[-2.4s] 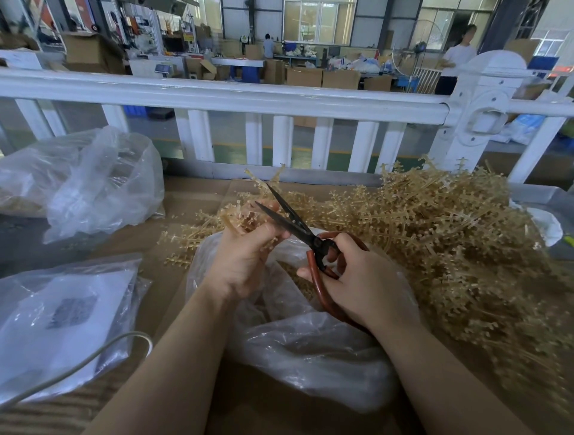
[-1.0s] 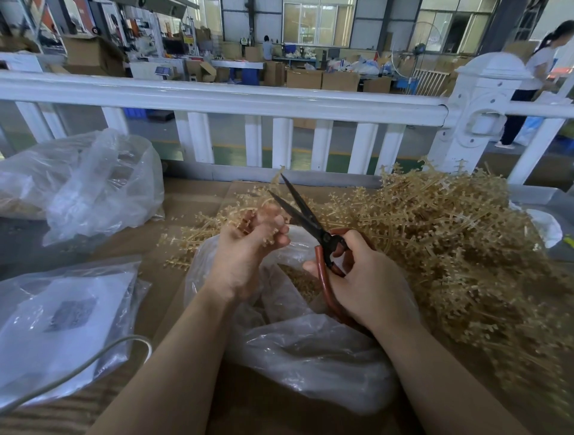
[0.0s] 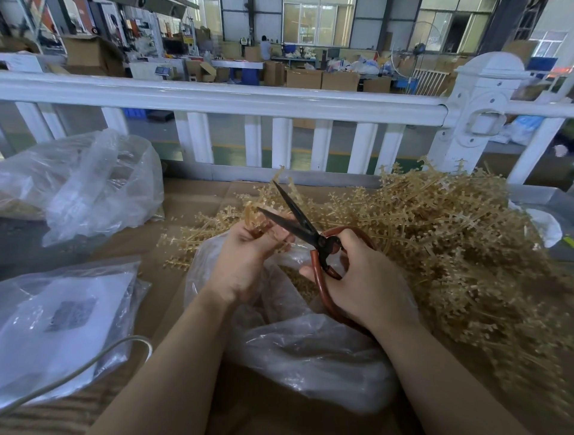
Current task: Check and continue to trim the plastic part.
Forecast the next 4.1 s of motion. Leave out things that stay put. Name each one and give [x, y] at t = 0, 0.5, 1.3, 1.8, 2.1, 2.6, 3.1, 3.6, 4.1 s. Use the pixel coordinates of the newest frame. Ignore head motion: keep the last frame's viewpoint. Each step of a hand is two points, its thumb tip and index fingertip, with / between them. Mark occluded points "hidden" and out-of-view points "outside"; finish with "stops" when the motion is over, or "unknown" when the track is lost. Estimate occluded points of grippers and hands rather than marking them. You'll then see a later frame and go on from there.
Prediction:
left hand: [290, 230]/[296, 228] [288, 230]/[294, 230] [286, 233]/[287, 231] [282, 228]/[283, 224] [272, 220]/[282, 225] [287, 224]/[289, 225] [288, 225]/[291, 226] [284, 230]/[286, 230] [286, 231]/[284, 231]

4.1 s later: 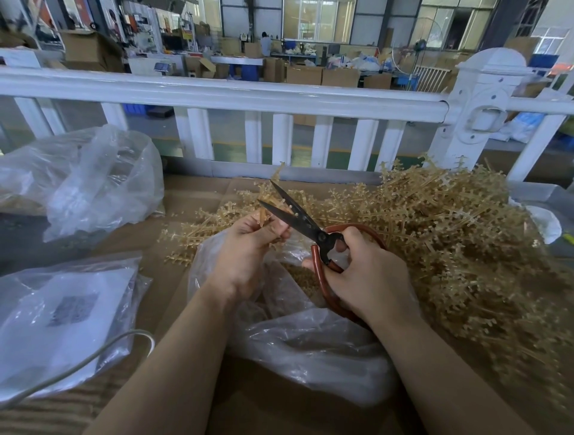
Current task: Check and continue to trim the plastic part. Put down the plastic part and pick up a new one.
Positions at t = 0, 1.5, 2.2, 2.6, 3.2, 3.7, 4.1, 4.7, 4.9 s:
red-handled scissors: [323, 239] [324, 240] [324, 240] [326, 238] [325, 238] [335, 229] [346, 221] [363, 215] [363, 215]
tan branched plastic part: [269, 221] [273, 220] [276, 219] [278, 225] [281, 225] [293, 226] [302, 225] [319, 214] [319, 213]
left hand: [287, 226]/[285, 227] [293, 225]/[293, 225] [283, 217]/[286, 222] [289, 223]/[294, 223] [288, 219]/[292, 226] [296, 225]/[303, 223] [299, 223]/[303, 216] [306, 233]/[300, 225] [305, 226]/[303, 232]
right hand: [304, 257]/[342, 253] [308, 262]/[338, 258] [308, 261]/[340, 259] [307, 259]/[341, 255] [316, 253]/[345, 260] [310, 247]/[319, 245] [321, 241]/[327, 233] [332, 234]/[339, 226] [333, 235]/[339, 229]

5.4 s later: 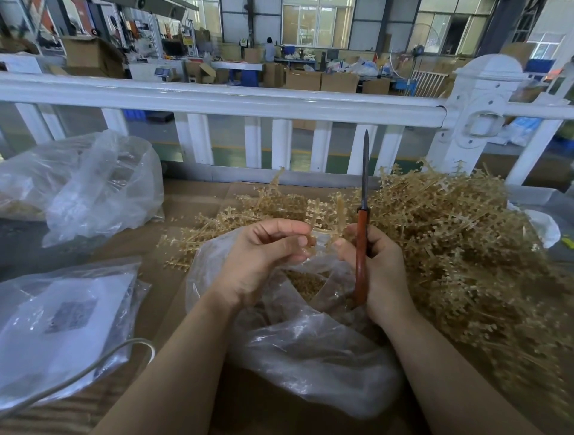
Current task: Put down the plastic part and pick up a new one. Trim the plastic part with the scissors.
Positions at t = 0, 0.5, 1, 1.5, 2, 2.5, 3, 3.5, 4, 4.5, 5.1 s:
red-handled scissors: [363, 220] [360, 223] [365, 223] [356, 227] [349, 227] [353, 225] [319, 242] stops
tan branched plastic part: [325, 221] [321, 221] [324, 233] [314, 227] [317, 226] [296, 206] [292, 194] [297, 190] [297, 190] [297, 195] [298, 195]
left hand: [306, 244]/[311, 230] [306, 241]/[306, 226] [305, 228]/[303, 232] [292, 218]/[287, 224] [313, 234]/[310, 231] [287, 221]/[288, 224] [281, 216]/[286, 213] [284, 222]/[286, 211] [284, 220]/[283, 214] [286, 226]/[286, 229] [285, 226]/[285, 226]
right hand: [334, 239]/[337, 229] [328, 240]/[336, 235] [339, 236]/[340, 235] [324, 243]/[333, 247] [317, 251]/[333, 245] [318, 240]/[337, 235] [293, 269]/[325, 253] [298, 270]/[327, 258] [299, 267]/[333, 259] stops

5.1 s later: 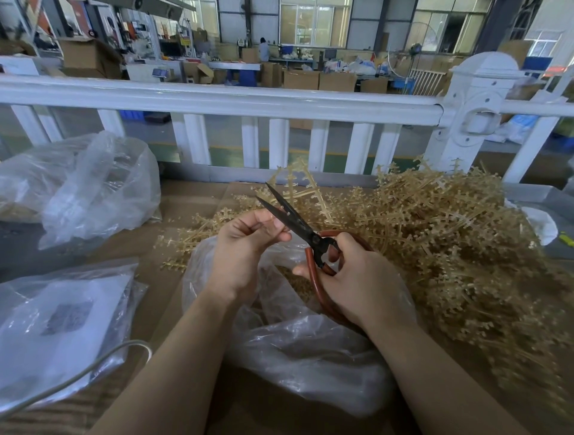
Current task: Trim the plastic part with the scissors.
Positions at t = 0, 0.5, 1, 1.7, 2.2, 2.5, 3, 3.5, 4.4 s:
tan branched plastic part: [294, 195] [293, 198] [296, 205] [300, 215] [301, 210] [303, 208] [302, 206] [304, 206] [309, 205]
left hand: [281, 225]/[281, 226] [281, 227]/[283, 231] [273, 212]/[277, 219] [281, 225]/[282, 226] [281, 221]/[280, 225] [283, 225]/[287, 228] [285, 222]/[286, 227] [287, 220]/[283, 225] [276, 219]/[282, 221]
right hand: [294, 266]/[332, 260] [295, 266]/[333, 259] [300, 261]/[334, 261] [294, 268]/[326, 263] [295, 267]/[328, 265] [298, 266]/[338, 259] [298, 262]/[340, 262] [302, 262]/[340, 265] [303, 256]/[341, 257]

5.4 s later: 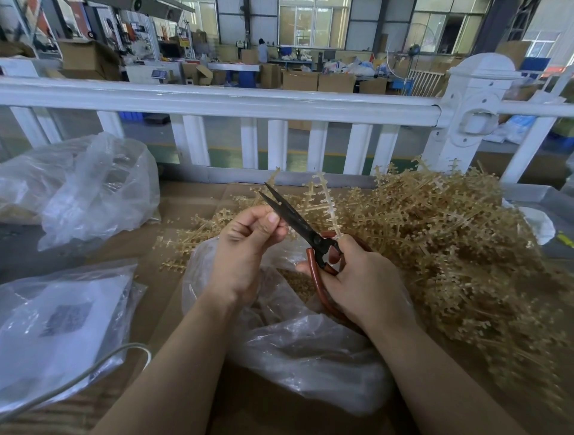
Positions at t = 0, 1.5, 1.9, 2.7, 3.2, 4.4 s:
tan branched plastic part: [309, 207] [298, 215] [304, 213] [307, 216] stops
left hand: [278, 218]/[284, 216] [270, 217]/[276, 220] [272, 217]/[275, 212] [286, 227]/[287, 227] [281, 227]/[287, 223] [281, 225]/[288, 221]

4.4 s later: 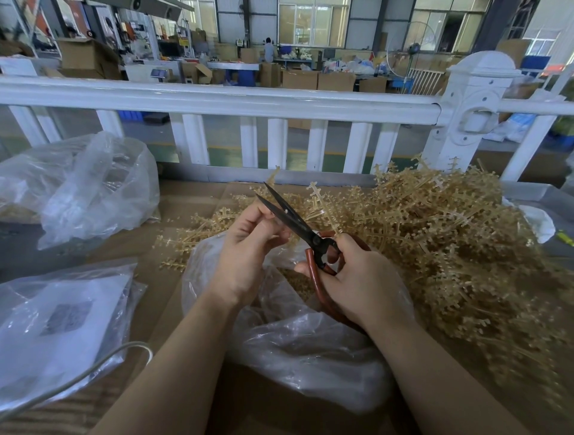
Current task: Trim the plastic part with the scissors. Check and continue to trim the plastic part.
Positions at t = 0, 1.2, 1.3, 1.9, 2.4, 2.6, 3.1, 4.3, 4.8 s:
red-handled scissors: [317, 244] [342, 234] [337, 236] [350, 227] [338, 234] [345, 231] [335, 232] [320, 243] [320, 243]
tan branched plastic part: [307, 213] [281, 192] [259, 185] [255, 210] hidden hidden hidden hidden hidden
tan branched plastic part: hidden hidden hidden [318, 231] [291, 229] [294, 220] [281, 206] stops
left hand: [281, 223]/[288, 219] [244, 202]/[256, 203] [237, 202]/[247, 204] [311, 250]/[314, 247] [310, 245]/[324, 255] [297, 226]/[314, 235] [278, 213]/[289, 206] stops
right hand: [303, 266]/[333, 263] [322, 251]/[336, 251] [315, 254]/[328, 251] [325, 239]/[328, 236] [317, 248]/[323, 241] [325, 239]/[332, 235] [307, 253]/[331, 238] [299, 265]/[325, 252] [300, 262]/[327, 256]

